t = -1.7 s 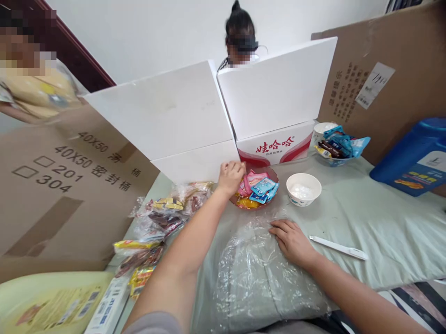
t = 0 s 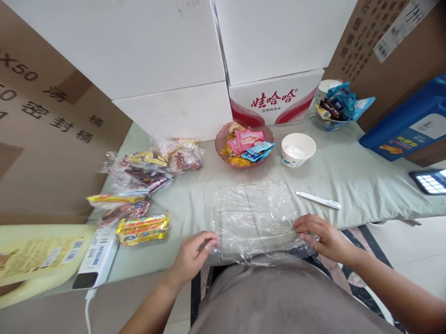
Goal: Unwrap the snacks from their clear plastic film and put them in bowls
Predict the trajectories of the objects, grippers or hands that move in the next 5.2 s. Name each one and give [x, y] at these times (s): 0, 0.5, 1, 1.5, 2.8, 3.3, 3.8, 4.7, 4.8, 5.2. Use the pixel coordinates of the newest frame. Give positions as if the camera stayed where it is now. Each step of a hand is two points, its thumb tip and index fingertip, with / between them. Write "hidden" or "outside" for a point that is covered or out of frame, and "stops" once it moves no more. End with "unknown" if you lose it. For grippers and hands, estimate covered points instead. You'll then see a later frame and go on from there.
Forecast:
clear plastic film: [254, 221] [249, 204] [252, 202] [251, 204] [248, 193] [251, 209] [266, 216] [262, 207] stops
left hand: [213, 239]/[219, 239] [216, 206]/[210, 197] [243, 211]/[243, 202] [225, 236]/[227, 221] [233, 194]/[231, 183] [231, 217]/[231, 204] [270, 260]/[275, 235] [255, 204]/[258, 200] [257, 203]/[259, 203] [252, 203]/[259, 195]
right hand: [302, 233]/[295, 232] [287, 197]/[288, 184] [266, 205]/[263, 192] [286, 226]/[280, 207] [261, 202]/[261, 182] [285, 240]/[278, 220] [294, 245]/[284, 248] [259, 192]/[254, 182] [262, 187]/[259, 179] [265, 247]/[258, 219]

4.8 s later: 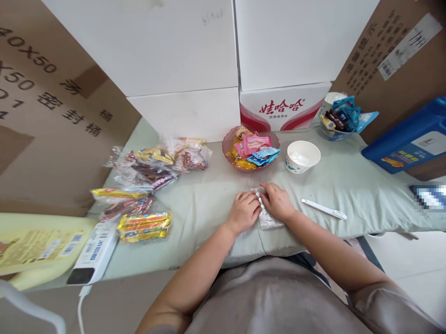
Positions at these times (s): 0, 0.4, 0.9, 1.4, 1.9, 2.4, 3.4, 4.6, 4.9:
white utility knife: [324, 209] [324, 209] [324, 209] [324, 209] [324, 209] [324, 209] [314, 201] [333, 207] [333, 207]
clear plastic film: [266, 212] [266, 210] [268, 221] [262, 208] [262, 205] [296, 155] [302, 159] stops
clear plastic film: [192, 158] [192, 158] [192, 158] [192, 158] [192, 158] [192, 158] [188, 158] [263, 210] [264, 211]
brown snack packets: [193, 160] [193, 160] [193, 160] [193, 160] [193, 160] [193, 160] [189, 161] [254, 214] [258, 214]
left hand: [260, 206]/[262, 206] [255, 206]/[262, 198] [265, 219]/[268, 211] [253, 209]/[262, 194] [259, 208]/[262, 199] [257, 208]/[262, 201] [202, 166]/[206, 160] [259, 218]/[258, 211] [244, 212]/[243, 214]
right hand: [265, 191]/[262, 183] [266, 251]/[260, 223] [277, 242]/[269, 239] [266, 200]/[266, 201] [269, 207]/[264, 203] [298, 155]/[294, 154] [306, 200]/[304, 196] [278, 215]/[278, 195] [277, 205]/[273, 204]

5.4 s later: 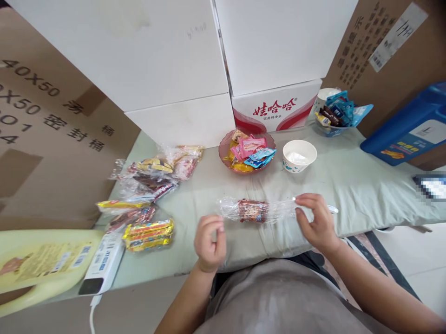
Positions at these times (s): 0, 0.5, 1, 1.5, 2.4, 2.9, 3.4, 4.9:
clear plastic film: [259, 211] [250, 210] [249, 220] [246, 225] [251, 224] [251, 224] [254, 220] [240, 212]
brown snack packets: [253, 211] [252, 208] [256, 210] [257, 212] [212, 172] [232, 152] stops
left hand: [223, 226]/[224, 220] [230, 220]/[233, 217] [223, 193]/[223, 192] [256, 214]/[252, 201] [219, 175]/[204, 163] [261, 203]/[263, 199] [235, 237]/[237, 224] [213, 220]/[210, 210]
right hand: [297, 210]/[292, 203] [281, 211]/[273, 208] [281, 221]/[270, 226] [277, 212]/[275, 206] [269, 201]/[265, 197] [270, 201]/[265, 197] [278, 209]/[275, 198] [273, 192]/[271, 192]

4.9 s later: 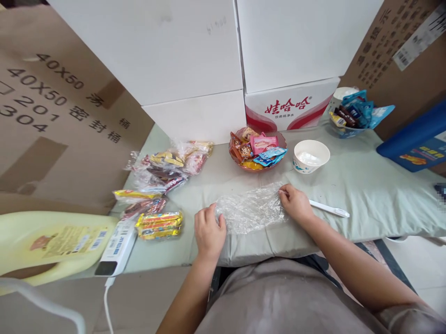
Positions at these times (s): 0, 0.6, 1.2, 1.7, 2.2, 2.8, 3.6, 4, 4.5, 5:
clear plastic film: [251, 209] [255, 209] [247, 210] [252, 208] [248, 206] [253, 212] [282, 216] [279, 214] [282, 221] [283, 220]
left hand: [221, 215]/[218, 206] [261, 218]/[261, 200] [221, 223]/[217, 210] [213, 227]/[217, 225] [214, 206]/[211, 197] [237, 221]/[233, 207] [269, 236]/[269, 211] [280, 244]/[286, 235] [279, 220]/[279, 218] [274, 216]/[282, 212]
right hand: [281, 192]/[279, 191] [284, 190]/[284, 183] [277, 227]/[272, 206] [296, 221]/[290, 220] [280, 198]/[280, 192] [282, 242]/[276, 214] [285, 206]/[282, 201] [279, 201]/[279, 195] [280, 200]/[280, 196] [287, 252]/[277, 234]

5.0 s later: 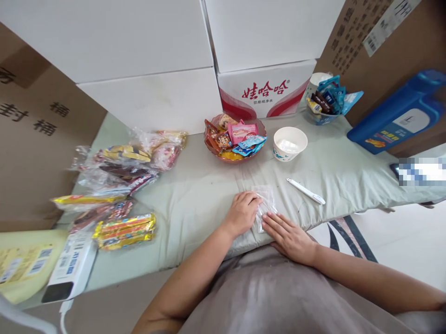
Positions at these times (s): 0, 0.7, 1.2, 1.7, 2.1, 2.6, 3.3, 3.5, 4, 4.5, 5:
white utility knife: [306, 191] [306, 191] [306, 191] [306, 191] [306, 191] [306, 191] [306, 191] [306, 191] [304, 190] [294, 189] [279, 191]
clear plastic film: [266, 210] [265, 206] [266, 202] [268, 189] [287, 148] stops
yellow snack packets: [168, 147] [168, 147] [168, 147] [168, 147] [168, 147] [168, 147] [164, 140] [203, 154] [196, 178] [231, 180] [248, 193]
clear plastic film: [168, 146] [168, 146] [168, 146] [168, 146] [168, 146] [168, 146] [162, 139] [200, 153] [194, 177] [228, 179] [246, 192]
pink snack bundle in film: [164, 157] [164, 157] [164, 157] [164, 157] [164, 157] [164, 157] [160, 156] [173, 164] [164, 175] [168, 184] [168, 184]
left hand: [257, 206]/[264, 201] [257, 210]/[266, 194] [261, 209]/[264, 199] [262, 212]/[262, 193] [261, 212]/[262, 200] [216, 184]/[220, 175] [146, 139]/[144, 129] [192, 170]/[196, 157] [198, 185]/[194, 183] [228, 187]/[231, 185] [240, 203]/[234, 188]
right hand: [271, 239]/[260, 224] [269, 203]/[264, 203] [270, 191]/[270, 191] [275, 189]/[270, 192] [279, 147]/[284, 153] [291, 146]/[291, 143] [290, 201]/[287, 198] [294, 197]/[290, 194] [301, 190]/[296, 186] [292, 189]/[285, 185] [279, 195]/[267, 191]

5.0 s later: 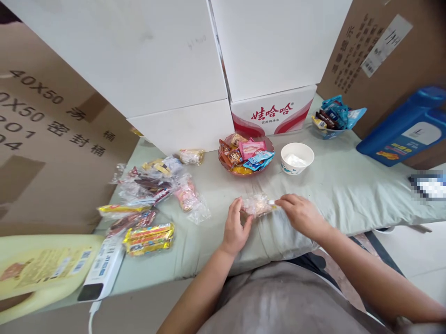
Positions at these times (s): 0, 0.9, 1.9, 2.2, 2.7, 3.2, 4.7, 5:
white utility knife: [287, 204] [318, 196] stops
yellow snack packets: [257, 206] [264, 209] [264, 203] [282, 154] [253, 156] stops
clear plastic film: [256, 205] [251, 215] [277, 231] [279, 217] [280, 220] [254, 223] [251, 217] [249, 218]
left hand: [250, 215]/[244, 201] [234, 223]/[230, 210] [269, 235]/[270, 226] [268, 240]/[270, 223] [267, 239]/[265, 219] [242, 246]/[241, 231] [266, 227]/[267, 209] [266, 231]/[266, 209]
right hand: [287, 208]/[275, 204] [285, 208]/[280, 209] [271, 212]/[264, 199] [282, 165]/[282, 146] [258, 199]/[252, 194] [291, 249]/[278, 223] [282, 197]/[281, 190] [277, 211]/[275, 194]

